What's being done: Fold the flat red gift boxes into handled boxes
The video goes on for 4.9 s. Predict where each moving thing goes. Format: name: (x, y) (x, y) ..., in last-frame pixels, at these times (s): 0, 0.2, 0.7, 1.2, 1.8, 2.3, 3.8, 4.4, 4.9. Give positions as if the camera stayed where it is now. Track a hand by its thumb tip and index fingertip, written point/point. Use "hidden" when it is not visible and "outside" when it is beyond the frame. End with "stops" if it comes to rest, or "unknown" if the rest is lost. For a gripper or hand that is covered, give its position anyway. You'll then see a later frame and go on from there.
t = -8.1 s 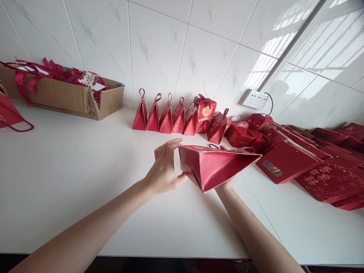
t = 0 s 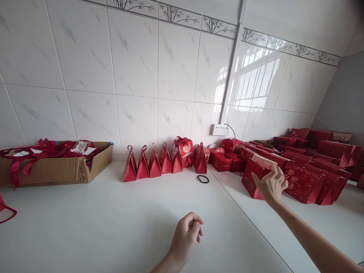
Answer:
red triangular gift box with red ribbon loop: (200, 162) (200, 162) (209, 156) (200, 171) (181, 202) (188, 208) (185, 220) stops
left hand: (200, 224)/(203, 227) (201, 224)/(203, 227) (196, 221)/(199, 222) (190, 207)/(192, 209) (172, 191)/(171, 196) (179, 203)/(177, 200) (180, 202)/(180, 211) (180, 201)/(179, 208) (180, 200)/(180, 207)
right hand: (253, 171)/(271, 164) (215, 167)/(211, 161) (214, 154)/(214, 154) unknown

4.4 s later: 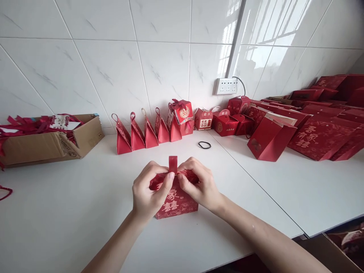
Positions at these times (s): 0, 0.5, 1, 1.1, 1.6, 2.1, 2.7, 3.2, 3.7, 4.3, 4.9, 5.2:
red triangular gift box with red ribbon loop: (176, 196) (175, 197) (175, 195) (175, 196) (174, 195) (191, 162) (188, 157) (196, 164) (197, 166) (183, 149) (185, 151) (200, 137)
left hand: (171, 171)/(171, 178) (171, 170)/(173, 177) (170, 171)/(171, 179) (171, 171)/(171, 178) (171, 172)/(172, 174) (181, 171)/(170, 157) (183, 179)/(164, 151) (188, 182)/(180, 164) (197, 194)/(181, 163) (170, 166)/(176, 168) (176, 171)/(180, 166) (176, 176)/(175, 166)
right hand: (180, 174)/(178, 176) (179, 172)/(180, 175) (180, 174)/(179, 176) (180, 174)/(179, 176) (178, 175)/(178, 176) (212, 142)/(214, 146) (209, 148)/(208, 146) (199, 155)/(198, 164) (195, 158)/(195, 168) (199, 150)/(198, 148) (185, 162)/(185, 158) (200, 147)/(202, 144)

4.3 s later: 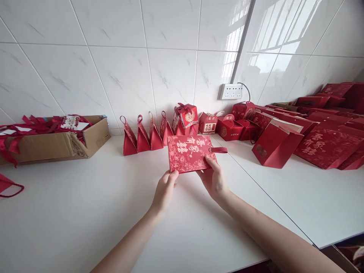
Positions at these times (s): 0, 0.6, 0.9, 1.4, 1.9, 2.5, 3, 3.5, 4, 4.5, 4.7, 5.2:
red triangular gift box with red ribbon loop: (191, 153) (192, 155) (206, 142) (228, 142) (212, 133) (214, 135) stops
red triangular gift box with red ribbon loop: (166, 132) (166, 132) (166, 132) (166, 132) (166, 132) (166, 132) (167, 130) (187, 165) (198, 170) (190, 166) (178, 158) (182, 161)
left hand: (176, 169)/(181, 171) (183, 174)/(185, 170) (181, 179)/(180, 170) (185, 188)/(188, 176) (187, 192)/(195, 188) (194, 196)/(198, 192) (187, 193)/(194, 184) (187, 178)/(177, 163) (193, 190)/(181, 162) (196, 196)/(179, 171) (173, 173)/(167, 170) (172, 164)/(172, 169)
right hand: (205, 154)/(203, 152) (191, 166)/(191, 162) (206, 152)/(208, 149) (228, 147)/(235, 145) (209, 142)/(211, 145) (169, 129)/(173, 128) (170, 123)/(172, 127) (205, 154)/(199, 158) (202, 158)/(199, 170) (198, 168)/(198, 169) (202, 159)/(202, 166) (204, 156)/(207, 166)

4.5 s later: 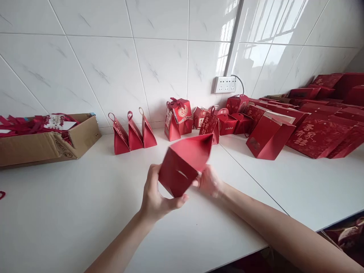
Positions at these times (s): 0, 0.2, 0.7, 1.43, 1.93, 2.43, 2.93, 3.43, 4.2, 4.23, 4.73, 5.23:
red triangular gift box with red ribbon loop: (183, 163) (170, 155) (174, 158) (166, 149) (155, 136) (150, 135) (141, 131) (146, 128) (148, 125) (148, 125) (152, 121) (152, 121)
red triangular gift box with gold ribbon loop: (148, 133) (148, 133) (148, 133) (148, 133) (148, 133) (148, 133) (148, 133) (148, 133) (146, 131) (148, 129) (179, 154) (178, 160)
left hand: (188, 193)/(171, 169) (164, 171)/(159, 168) (163, 161)/(164, 167) (178, 185)/(184, 189) (190, 194)/(189, 195) (190, 193)/(188, 198) (189, 194)/(188, 198) (194, 197)/(192, 196) (180, 182)/(175, 163) (177, 179)/(170, 159) (170, 172)/(158, 153) (168, 176)/(162, 154)
right hand: (191, 164)/(191, 165) (194, 155)/(195, 163) (197, 152)/(200, 162) (173, 156)/(182, 152) (159, 141)/(168, 139) (152, 139)/(161, 136) (146, 136)/(157, 133) (150, 142)/(158, 141) (158, 129)/(154, 132) (161, 130)/(157, 132) (194, 155)/(195, 151) (198, 158)/(194, 155)

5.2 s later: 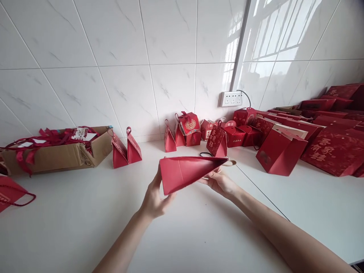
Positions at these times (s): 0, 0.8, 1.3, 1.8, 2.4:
red triangular gift box with gold ribbon loop: (187, 172) (187, 167) (186, 166) (179, 165) (179, 168)
left hand: (177, 188)/(172, 165) (179, 191)/(173, 165) (176, 191)/(168, 162) (180, 188)/(180, 190) (184, 197)/(185, 192)
right hand: (207, 171)/(203, 168) (202, 167)/(197, 173) (203, 168)/(203, 177) (200, 164)/(200, 176) (198, 167)/(204, 182)

